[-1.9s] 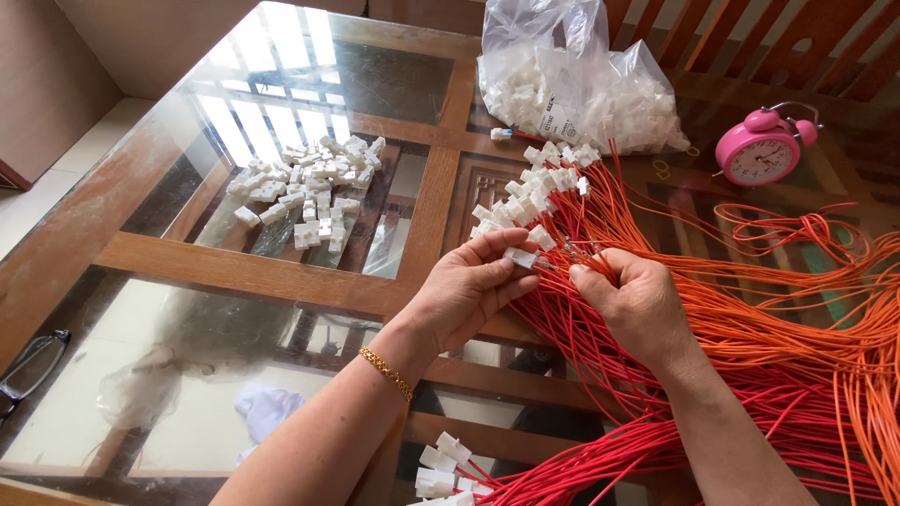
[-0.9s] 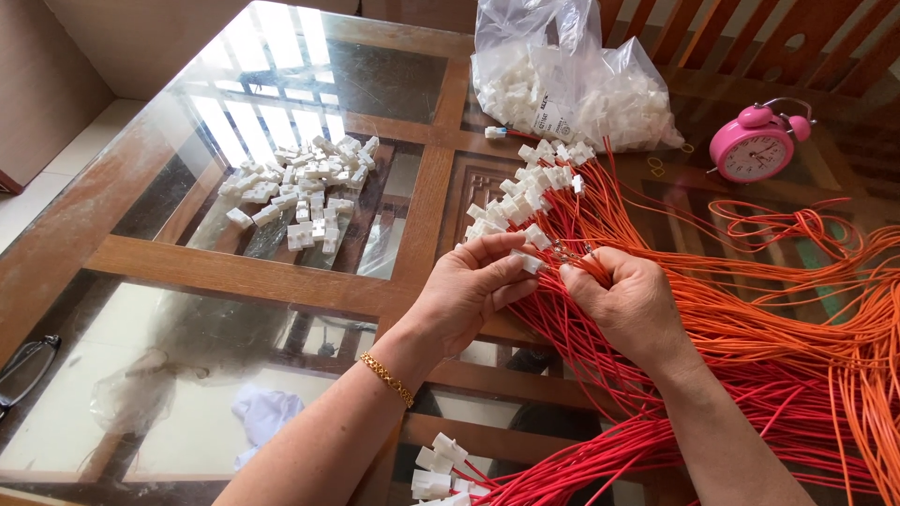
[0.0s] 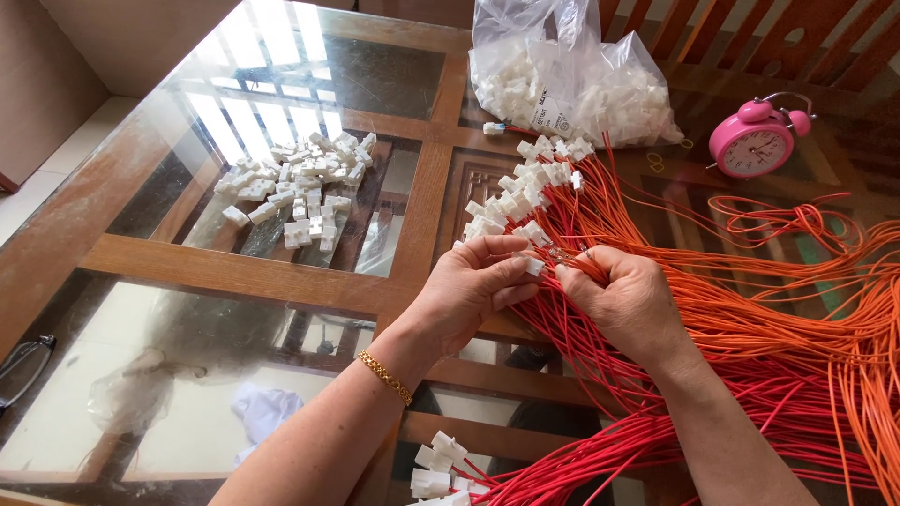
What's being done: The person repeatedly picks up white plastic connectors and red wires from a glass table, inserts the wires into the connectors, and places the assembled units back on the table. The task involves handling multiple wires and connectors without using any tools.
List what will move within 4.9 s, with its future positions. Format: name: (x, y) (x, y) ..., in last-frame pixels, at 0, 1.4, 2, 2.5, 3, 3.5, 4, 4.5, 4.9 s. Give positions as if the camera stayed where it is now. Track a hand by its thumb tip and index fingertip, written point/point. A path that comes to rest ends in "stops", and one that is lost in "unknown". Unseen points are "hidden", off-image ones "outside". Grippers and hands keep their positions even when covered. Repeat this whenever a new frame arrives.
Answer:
white connector with red wire: hidden hidden hidden hidden (507, 271) (515, 259) (517, 257) (519, 252) (526, 256)
bunch of orange wires with metal terminals: (579, 264) (568, 264) (581, 251) (585, 252) (592, 248) (584, 254) (590, 252) stops
left hand: (522, 260)/(526, 241) (546, 255)/(542, 250) (539, 350)/(533, 345) (550, 443)/(497, 466) (495, 296)/(512, 284) (508, 242)/(516, 246) (510, 242)/(517, 234) (513, 252)/(522, 227) (520, 255)/(529, 229)
right hand: (563, 279)/(562, 288) (546, 273)/(543, 285) (565, 261)/(570, 278) (565, 263)/(574, 281) (572, 253)/(573, 275) (562, 265)/(566, 274) (571, 266)/(572, 271) stops

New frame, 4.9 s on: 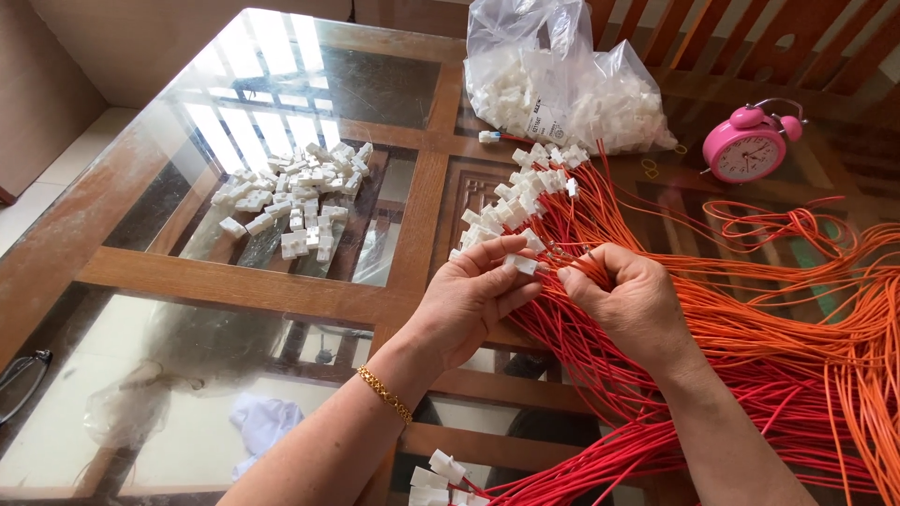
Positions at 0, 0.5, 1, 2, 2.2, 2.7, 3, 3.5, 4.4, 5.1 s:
bunch of orange wires with metal terminals: (586, 266) (583, 270) (586, 270) (585, 272) (586, 272) (569, 259) (560, 256) (561, 259) (573, 265) (555, 271)
left hand: (516, 263)/(524, 237) (521, 268)/(532, 241) (522, 268)/(531, 241) (527, 268)/(530, 243) (528, 267)/(531, 242) (527, 262)/(526, 240) (523, 268)/(516, 235) (531, 263)/(530, 244) (515, 262)/(518, 250) (503, 261)/(512, 255)
right hand: (564, 279)/(567, 285) (556, 279)/(561, 286) (559, 283)/(564, 286) (559, 284)/(563, 285) (559, 282)/(562, 287) (546, 269)/(545, 270) (549, 270)/(547, 269) (549, 272)/(544, 276) (545, 272)/(547, 280) (541, 278)/(542, 293)

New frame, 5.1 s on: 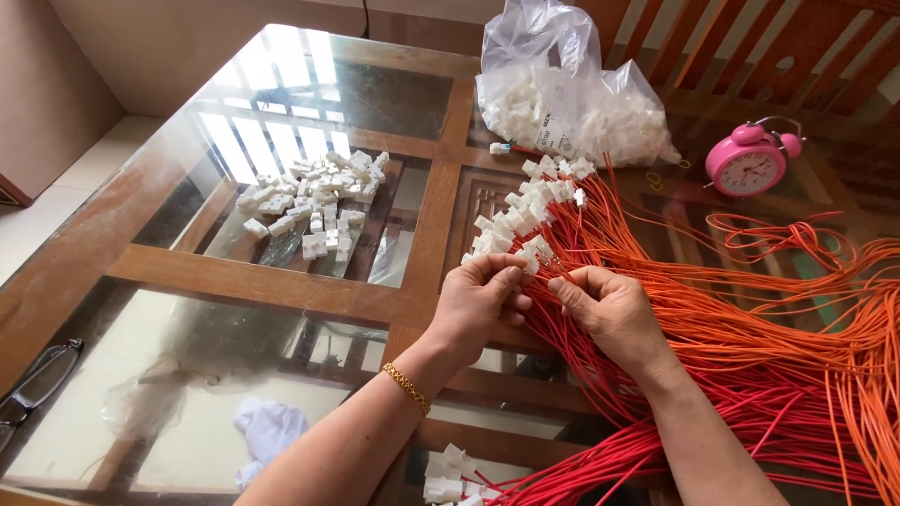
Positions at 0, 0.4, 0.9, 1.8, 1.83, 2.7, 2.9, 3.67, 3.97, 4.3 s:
white connector with red wire: (527, 264) (513, 294) hidden hidden hidden hidden hidden hidden hidden hidden
bunch of orange wires with metal terminals: (565, 274) (577, 270) (578, 272) (597, 258) (598, 258) (602, 270) (599, 274) (587, 282) (587, 282) (579, 282)
left hand: (515, 265)/(524, 260) (525, 271)/(517, 247) (543, 489)/(503, 490) (513, 270)/(524, 248) (514, 271)/(525, 249) (506, 274)/(523, 259) (508, 273)/(524, 262) (516, 274)/(532, 266) (521, 277)/(533, 271) (523, 277)/(533, 267)
right hand: (552, 280)/(553, 296) (562, 281)/(562, 284) (561, 280)/(566, 290) (578, 264)/(576, 270) (577, 264)/(575, 269) (566, 281)/(568, 281) (561, 289)/(563, 285) (556, 294)/(558, 289) (553, 292)/(557, 286) (552, 289)/(551, 287)

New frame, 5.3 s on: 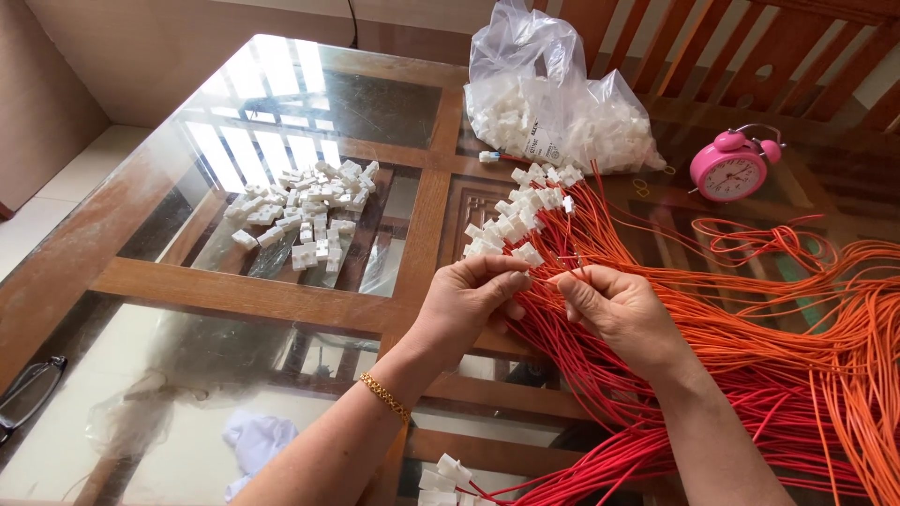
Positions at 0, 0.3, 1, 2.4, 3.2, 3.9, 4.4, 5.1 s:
white connector with red wire: hidden hidden hidden (480, 324) (509, 297) (511, 290) stops
bunch of orange wires with metal terminals: (575, 271) (570, 272) (565, 279) (573, 277) (584, 277) (593, 289) (582, 294) (579, 290)
left hand: (521, 278)/(528, 264) (523, 282)/(525, 266) outside (486, 328)/(492, 318) (507, 273)/(515, 280) (503, 287)/(510, 273) (508, 286)/(511, 269) (512, 285)/(510, 282)
right hand: (560, 276)/(551, 293) (556, 285)/(554, 296) (552, 285)/(553, 301) (549, 281)/(550, 291) (557, 285)/(559, 290) (566, 302)/(567, 304) (554, 300)/(555, 299) (548, 299)/(551, 301)

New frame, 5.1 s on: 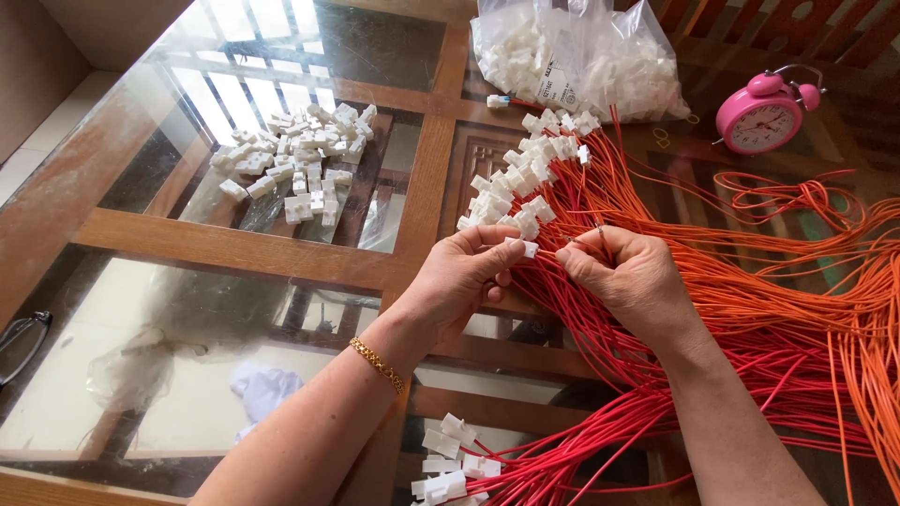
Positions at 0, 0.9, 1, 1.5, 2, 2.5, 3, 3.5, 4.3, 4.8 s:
white connector with red wire: (527, 249) (527, 253) (525, 251) (527, 252) (530, 256) (508, 270) hidden hidden hidden hidden
white connector with red wire: hidden hidden hidden hidden hidden hidden hidden (503, 232) (520, 245) (530, 254)
bunch of orange wires with metal terminals: (595, 246) (592, 249) (595, 247) (587, 251) (581, 254) (568, 238) (571, 238) (591, 230) (612, 234) (596, 244)
left hand: (522, 241)/(520, 237) (520, 237)/(519, 236) (517, 236)/(518, 235) (519, 238)/(517, 236) (525, 248)/(520, 241) (538, 234)/(533, 214) (527, 245)/(531, 239) (498, 241)/(496, 206) (511, 243)/(524, 221) (518, 247)/(527, 229)
right hand: (560, 255)/(564, 258) (557, 267)/(557, 263) (561, 267)/(561, 263) (556, 260)/(552, 256) (549, 260)/(547, 258) (554, 239)/(540, 249) (556, 251)/(554, 254) (563, 245)/(563, 244) (582, 252)/(581, 255) (566, 260)/(564, 263)

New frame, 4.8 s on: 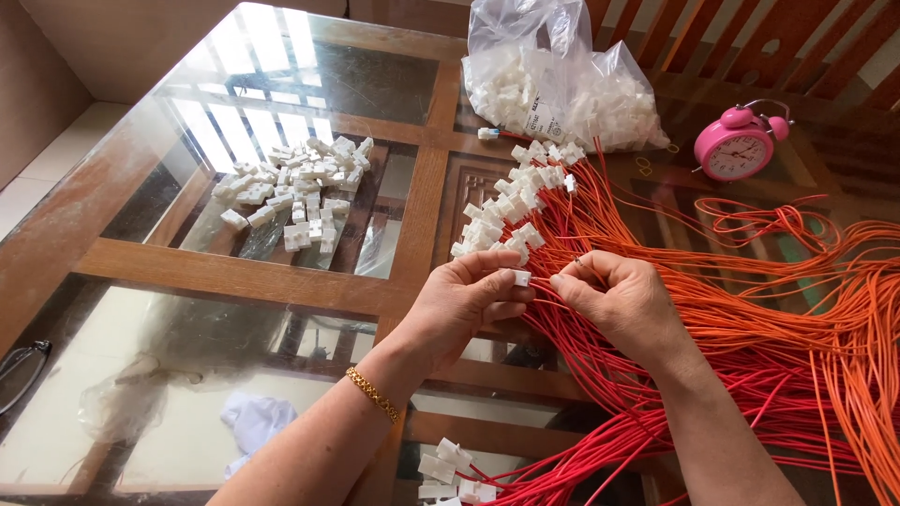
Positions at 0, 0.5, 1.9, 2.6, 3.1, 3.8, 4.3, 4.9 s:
white connector with red wire: (520, 278) (521, 283) (518, 281) (522, 286) (495, 302) hidden hidden hidden
bunch of orange wires with metal terminals: (582, 268) (586, 268) (578, 278) (563, 284) (537, 289) hidden hidden hidden
left hand: (509, 272)/(517, 255) (513, 278)/(519, 263) (511, 276)/(516, 262) (513, 281)/(519, 269) (509, 270)/(513, 246) outside/(503, 485) outside (518, 452)/(508, 449)
right hand: (555, 284)/(553, 287) (555, 290)/(554, 291) (549, 289)/(547, 289) (540, 287)/(535, 288) (557, 287)/(538, 283) (529, 302)/(526, 322) (531, 301)/(533, 327) (529, 302)/(531, 328)

